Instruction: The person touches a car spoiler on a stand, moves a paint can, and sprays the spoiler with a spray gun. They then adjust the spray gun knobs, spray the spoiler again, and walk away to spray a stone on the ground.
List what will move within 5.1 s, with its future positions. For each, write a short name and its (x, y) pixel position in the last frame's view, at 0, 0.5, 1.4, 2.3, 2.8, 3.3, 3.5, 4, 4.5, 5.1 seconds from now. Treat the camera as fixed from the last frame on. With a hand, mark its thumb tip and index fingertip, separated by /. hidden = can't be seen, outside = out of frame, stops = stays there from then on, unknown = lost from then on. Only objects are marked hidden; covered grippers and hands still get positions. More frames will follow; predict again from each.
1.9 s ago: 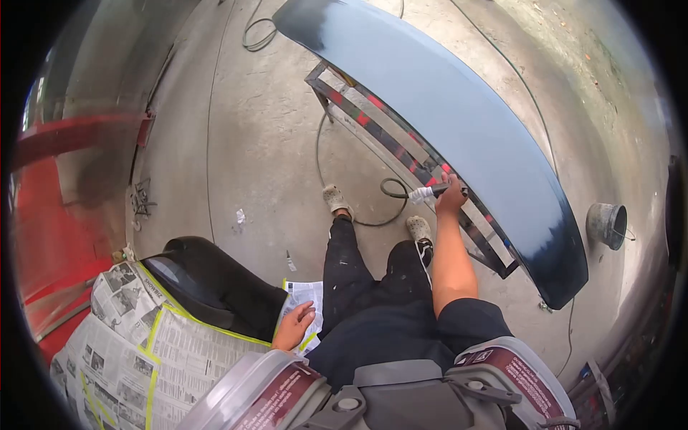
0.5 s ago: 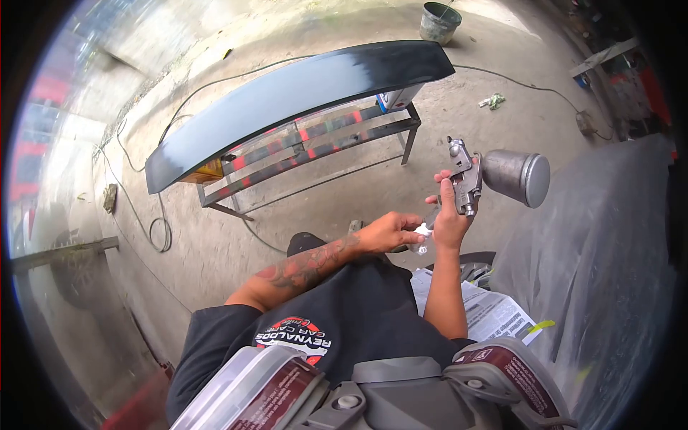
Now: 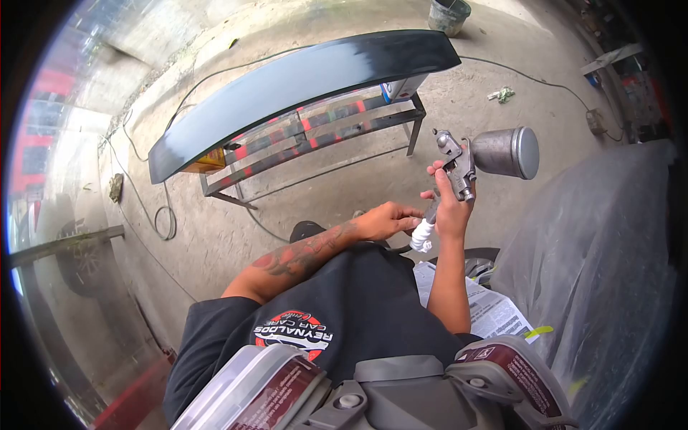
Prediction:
metal spray gun with paint cup: (476, 161) (456, 112) (281, 102) (215, 89) (218, 90) (224, 83) (225, 82) (216, 83) (224, 82) (223, 95)
green air hose: (398, 250) (382, 229) (307, 187) (263, 182) (259, 172) (259, 165) (259, 162) (257, 163) (260, 162) hidden
left hand: (419, 226)/(423, 220) (342, 232)/(368, 219) (270, 194)/(283, 194) (228, 133)/(223, 111) (203, 111)/(194, 102) (215, 93)/(206, 86) (225, 85)/(219, 77) (211, 98)/(203, 91) (194, 122)/(182, 115) (200, 113)/(189, 105)
right hand: (442, 171)/(461, 150) (422, 129)/(437, 111) (268, 138)/(276, 112) (201, 119)/(216, 98) (203, 120)/(219, 100) (207, 112)/(224, 92) (208, 111)/(225, 92) (201, 112)/(217, 92) (207, 111)/(224, 92) (202, 125)/(211, 101)

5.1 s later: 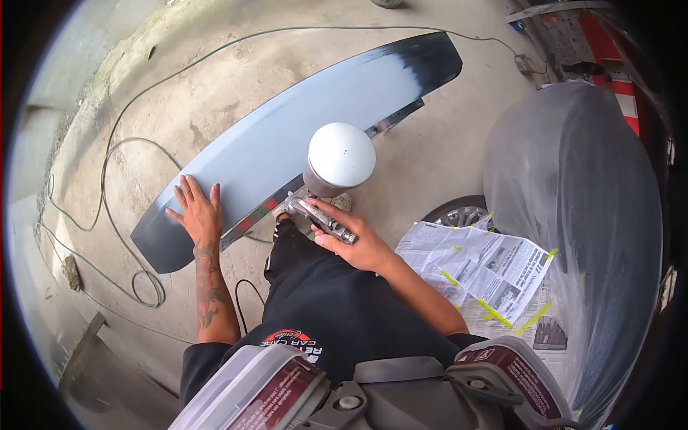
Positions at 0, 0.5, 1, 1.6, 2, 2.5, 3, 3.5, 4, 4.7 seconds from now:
metal spray gun with paint cup: (330, 188) (399, 168) (485, 146) (508, 126) (505, 104) (480, 81) (496, 132) (426, 133) (270, 175) (300, 171)
left hand: (215, 187)/(186, 178) (290, 128)/(269, 105) (380, 79)/(363, 58) (443, 58)/(433, 40) (459, 66)/(454, 48) (428, 75)/(416, 51) unknown
right hand: (319, 238)/(310, 199) (377, 217)/(379, 176) (471, 170)/(474, 144) (498, 136)/(499, 123) (497, 113)/(495, 103) (476, 101)/(471, 85) (484, 149)/(484, 134) (418, 170)/(411, 143) (287, 225)/(263, 190) (304, 219)/(290, 181)

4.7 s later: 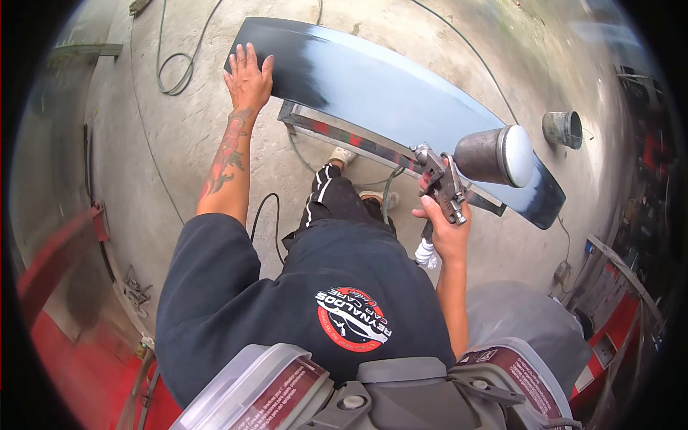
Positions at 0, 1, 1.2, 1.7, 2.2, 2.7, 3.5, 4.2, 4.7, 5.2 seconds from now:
metal spray gun with paint cup: (464, 172) (518, 313) (522, 319) (519, 325) (523, 306) (546, 273) (497, 210) (453, 196) stops
green air hose: hidden (449, 274) (452, 282) (460, 286) (463, 276) (488, 251) (445, 210) (426, 234) (416, 232) (422, 231)
left hand: (271, 59)/(247, 44) (471, 227)/(492, 219) (473, 194)/(494, 175) (468, 196)/(485, 174) (476, 199)/(491, 176) (468, 240)/(482, 231) (456, 217)/(452, 213) (473, 227)/(471, 223) stops
right hand: (426, 197)/(446, 164) (491, 296)/(502, 287) (500, 304)/(507, 298) (501, 309)/(507, 304) (504, 289)/(507, 286) (529, 260)/(528, 259) (480, 203)/(486, 199) (437, 209)/(439, 202) stops

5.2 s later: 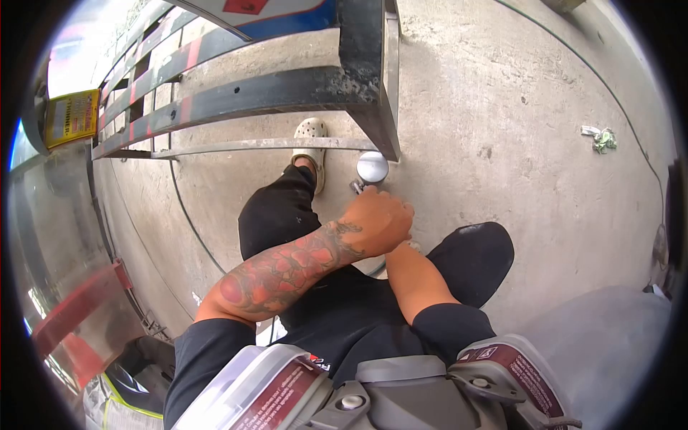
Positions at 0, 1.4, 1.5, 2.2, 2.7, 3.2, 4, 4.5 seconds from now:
white and blue K92 thinner can: (269, 16) (269, 16) (269, 16) (269, 16) (269, 16) (269, 16) outside outside
green air hose: (377, 270) (155, 257) stops

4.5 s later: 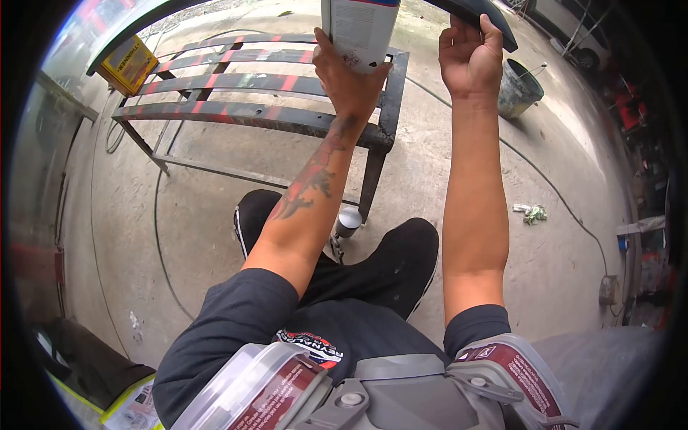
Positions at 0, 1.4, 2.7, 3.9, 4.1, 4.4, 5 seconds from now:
gray and black car spoiler: (430, 3) outside (337, 10) outside outside outside outside
white and blue K92 thinner can: (360, 32) (308, 36) (294, 33) (302, 36) stops
left hand: (385, 69)/(315, 38) (336, 58)/(264, 34) (314, 54)/(259, 25) (322, 52)/(257, 29) stops
right hand: (482, 17)/(478, 13) (489, 12)/(481, 6) (491, 27)/(478, 13) (472, 41)/(463, 36) (472, 41)/(463, 37) (473, 53)/(464, 47) (450, 124)/(446, 118)

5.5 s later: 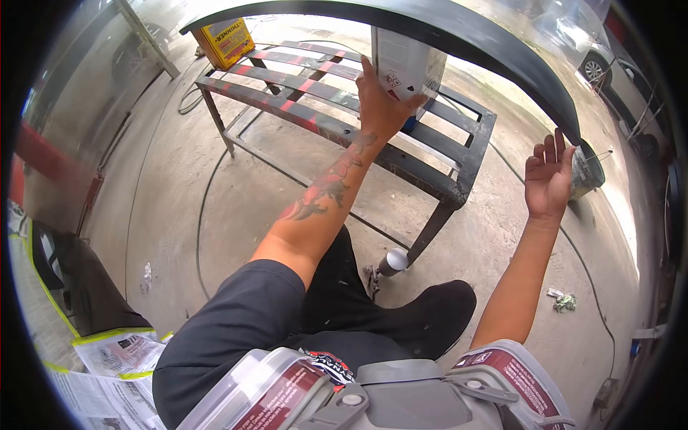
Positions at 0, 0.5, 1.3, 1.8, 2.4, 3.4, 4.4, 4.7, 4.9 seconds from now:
metal spray gun with paint cup: (386, 268) (386, 268) (386, 268) (386, 268) hidden (384, 273) hidden outside outside
green air hose: (200, 220) (200, 220) (200, 220) (200, 220) (200, 220) (356, 329) (139, 56) (126, 22) (119, 10)
left hand: (421, 101)/(359, 62) (406, 110)/(348, 73) (258, 226)/(246, 209) (203, 78)/(189, 71) (224, 59)/(205, 48) (222, 157)/(227, 140) (55, 86)/(78, 131) (85, 55)/(109, 87) (105, 47)/(123, 73)
right hand: (572, 149)/(555, 130) (567, 135)/(558, 127) (510, 161)/(505, 151) (274, 91)/(278, 87) (268, 124)/(278, 121) (366, 288)/(376, 290) (77, 109)/(128, 71) outside outside

